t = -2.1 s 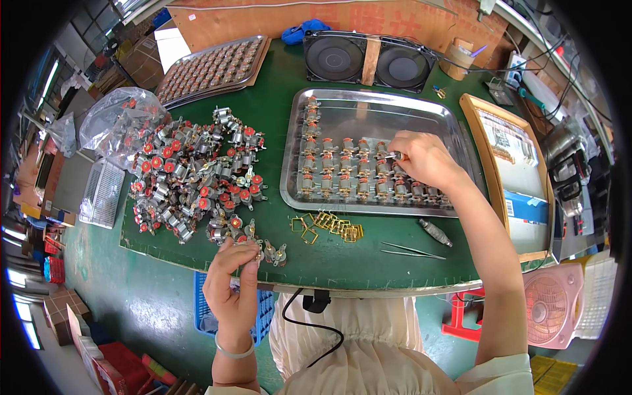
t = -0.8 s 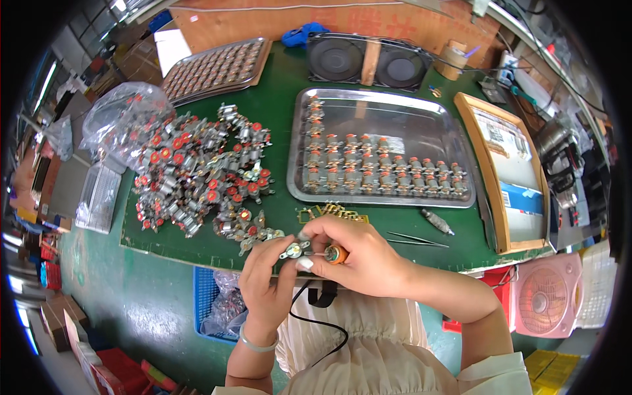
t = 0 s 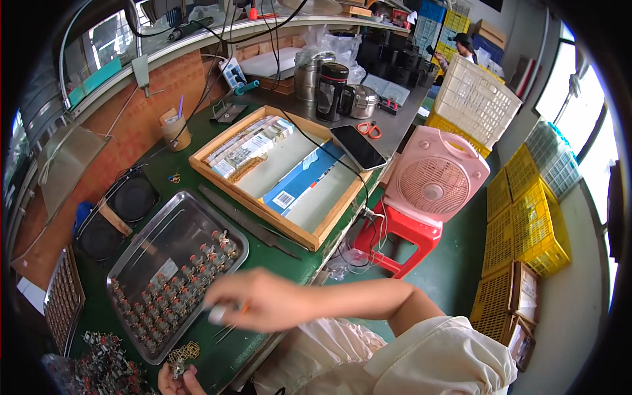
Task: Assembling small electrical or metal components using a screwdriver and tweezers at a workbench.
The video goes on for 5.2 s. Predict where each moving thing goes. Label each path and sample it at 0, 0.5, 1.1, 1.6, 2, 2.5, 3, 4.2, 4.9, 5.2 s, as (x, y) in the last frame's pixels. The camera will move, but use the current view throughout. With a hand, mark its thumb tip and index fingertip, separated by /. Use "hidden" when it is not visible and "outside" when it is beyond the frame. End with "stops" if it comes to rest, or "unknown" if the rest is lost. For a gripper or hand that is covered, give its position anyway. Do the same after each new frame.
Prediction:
small metal component with red cap: (178, 368) hidden hidden hidden (201, 367) (195, 377) (184, 357) (174, 360) (178, 364) (180, 365)
orange-handled screwdriver: (240, 310) hidden hidden hidden hidden (250, 289) (243, 348) (232, 347) stops
stubby grey metal tool: (234, 296) (234, 296) (234, 296) (234, 296) (234, 296) (233, 295) (212, 353) (198, 361) (193, 370) (194, 372)
left hand: (186, 373)/(171, 366) (182, 375)/(168, 356) (182, 363)/(178, 351) (186, 367)/(181, 351) (193, 371)/(189, 364) (190, 382)/(187, 373) (178, 363)/(178, 355) (170, 370)/(168, 361) (172, 371)/(170, 364) (175, 373)/(174, 365)
right hand: (228, 314)/(219, 299) (465, 180)/(464, 184) (473, 173)/(473, 182) (477, 177)/(473, 183) (405, 168)/(404, 172) (250, 292)/(239, 281) (232, 350)/(218, 341) (218, 365)/(216, 348) (211, 359)/(217, 356) (217, 364)/(217, 355)

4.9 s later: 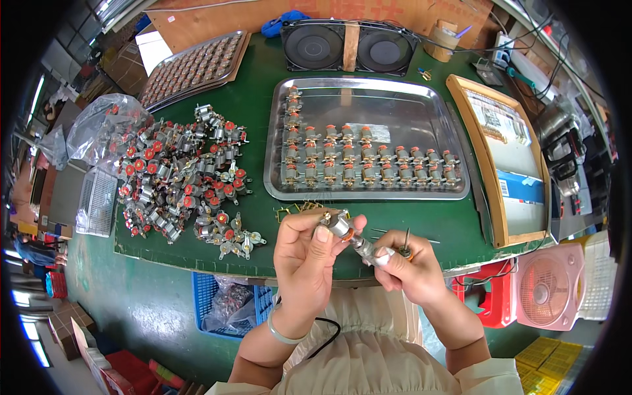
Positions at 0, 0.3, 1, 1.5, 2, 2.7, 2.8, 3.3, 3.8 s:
small metal component with red cap: (340, 226) (339, 229) (281, 225) (284, 235) (339, 236) (358, 234) (359, 232) (339, 221) (334, 213)
orange-handled screwdriver: (405, 253) (405, 258) (428, 239) (362, 238) (405, 229) (405, 230) (408, 232) (385, 264) (383, 254)
stubby grey metal tool: (369, 252) (371, 256) (416, 227) (418, 232) stops
small brass frame: hidden hidden hidden hidden (361, 228) (358, 238) (358, 236) (342, 229) (341, 221)
metal tweezers: (405, 236) (405, 236) (401, 226) hidden hidden hidden hidden (397, 225) (397, 225)
left hand: (323, 227)/(325, 218) (324, 231)/(328, 221) (264, 230)/(268, 216) (268, 237)/(269, 224) (329, 241)/(328, 226) (348, 241)/(346, 225) (351, 244)/(348, 226) (329, 226)/(327, 202) (325, 222)/(322, 194)
right hand: (381, 253)/(373, 252) (377, 262)/(378, 252) (414, 241)/(424, 223) (362, 232)/(351, 205) (373, 236)/(374, 194) (371, 240)/(378, 208) (370, 241)/(383, 210) (384, 274)/(389, 247) (381, 263)/(385, 236)

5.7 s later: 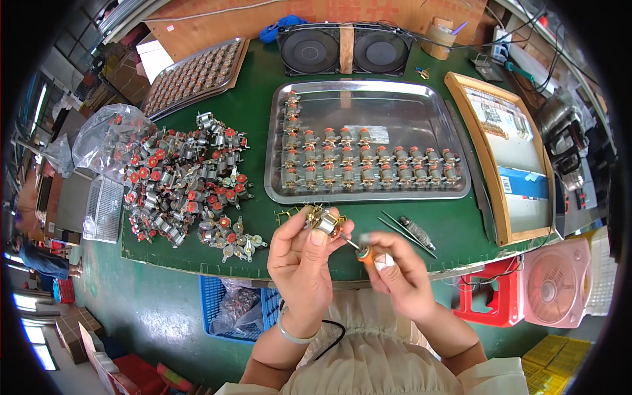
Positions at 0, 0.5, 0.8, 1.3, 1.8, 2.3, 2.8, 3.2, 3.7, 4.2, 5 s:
small metal component with red cap: hidden (337, 230) (330, 220) (332, 217) (335, 221) (330, 219) (331, 215) (348, 217) (377, 223) (367, 219) (358, 218)
orange-handled screwdriver: (366, 257) (383, 259) (375, 251) (371, 254) (376, 252) (374, 247) (393, 258) (426, 236) (432, 249) (423, 264) (404, 261)
stubby grey metal tool: (418, 233) (418, 233) (418, 233) (418, 233) (418, 233) (418, 233) (418, 233) (413, 230) (402, 254) (415, 238) (430, 234)
small brass frame: hidden (347, 239) (339, 228) (342, 226) (343, 228) (339, 225) (340, 222) (355, 225) (382, 231) (374, 227) (365, 227)
right hand: (382, 262)/(367, 240) (395, 250)/(378, 257) (388, 259)/(385, 249) (386, 260)/(367, 252) (382, 262)/(371, 247) (387, 251)/(374, 240) (395, 270)/(388, 248) (419, 242)/(428, 224) (403, 260)/(392, 248) (411, 244)/(419, 231) (401, 274)/(411, 241)

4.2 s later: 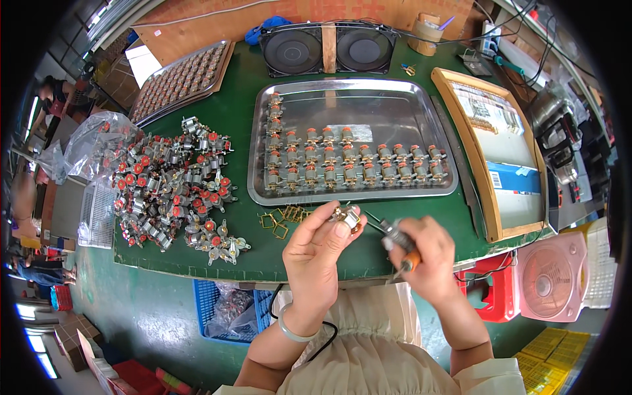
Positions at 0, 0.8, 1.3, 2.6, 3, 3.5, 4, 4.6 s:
small metal component with red cap: (349, 218) (339, 218) (330, 215) (327, 224) (328, 220) (325, 221) (324, 222) (331, 220)
orange-handled screwdriver: (409, 263) (388, 260) (382, 254) (368, 255) (368, 259) (378, 257) (370, 261) (374, 279)
stubby grey metal tool: (398, 237) (411, 232) stops
small brass frame: (355, 226) (346, 227) (339, 225) (336, 232) (336, 229) (334, 228) (332, 231) (339, 229)
left hand: (340, 226)/(333, 199) (326, 226)/(326, 199) (319, 225)/(318, 197) (320, 233)/(310, 203) (321, 231)/(312, 198) (318, 232)/(304, 199) (316, 233)/(306, 200) (320, 230)/(315, 197)
right hand: (397, 243)/(403, 230) (386, 273)/(395, 240) (377, 269)/(386, 245) (394, 248)/(374, 256) (385, 252)/(362, 259) (370, 263)/(382, 240) (389, 247)/(359, 269) (389, 270)/(366, 269)

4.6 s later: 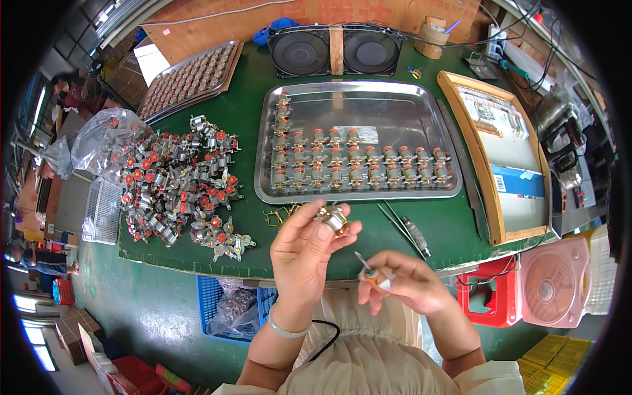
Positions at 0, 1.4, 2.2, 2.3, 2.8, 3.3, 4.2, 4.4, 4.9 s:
small metal component with red cap: (334, 219) (359, 226) (376, 224) (379, 223) (360, 214) (346, 213) stops
orange-handled screwdriver: (375, 278) (415, 254) (400, 267) (403, 264) (431, 237) (398, 255) (392, 251) (390, 249) (384, 250)
stubby grey metal tool: (416, 235) (382, 253) (395, 241) (398, 241) (415, 230) stops
small brass frame: (342, 228) (365, 235) (383, 231) (386, 230) (367, 222) (353, 222) stops
left hand: (323, 229)/(318, 196) (351, 233)/(348, 204) (368, 236)/(357, 208) (370, 233)/(360, 205) (351, 223)/(348, 197) (336, 221)/(334, 194) (331, 221)/(326, 195) (330, 221)/(326, 195) (335, 225)/(326, 195)
right hand: (390, 270)/(368, 268) (386, 250)/(374, 243) (388, 247)/(398, 237) (393, 244)/(402, 233) (420, 239)/(435, 215) (395, 267)/(401, 239) (388, 262)/(392, 234) (393, 256)/(400, 233) (392, 254)/(390, 247)

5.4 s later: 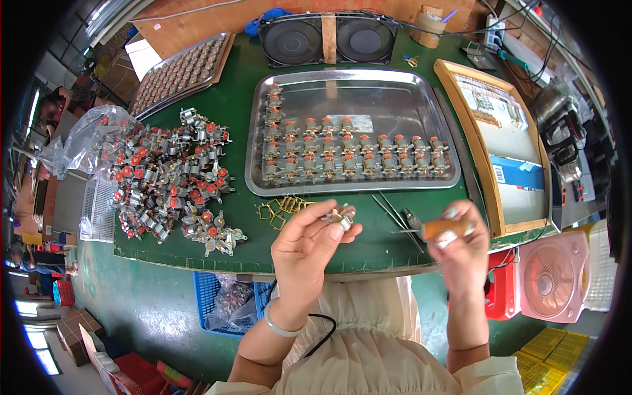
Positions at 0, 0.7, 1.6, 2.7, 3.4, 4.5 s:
small metal component with red cap: (342, 217) (359, 236) (363, 237) (358, 225) (366, 232) (360, 219)
orange-handled screwdriver: (437, 229) (389, 200) (378, 194) (416, 225) (425, 221) (395, 251)
small brass frame: (347, 223) hidden hidden (360, 229) (366, 238) (358, 224)
left hand: (339, 230)/(331, 198) (356, 246)/(359, 224) (361, 246)/(361, 225) (340, 225)/(351, 204) (346, 224)/(362, 207) (344, 222)/(342, 213)
right hand: (437, 239)/(449, 213) (386, 214)/(390, 161) (383, 189)/(382, 148) (387, 225)/(385, 215) (394, 216)/(389, 209) (365, 238)/(369, 220)

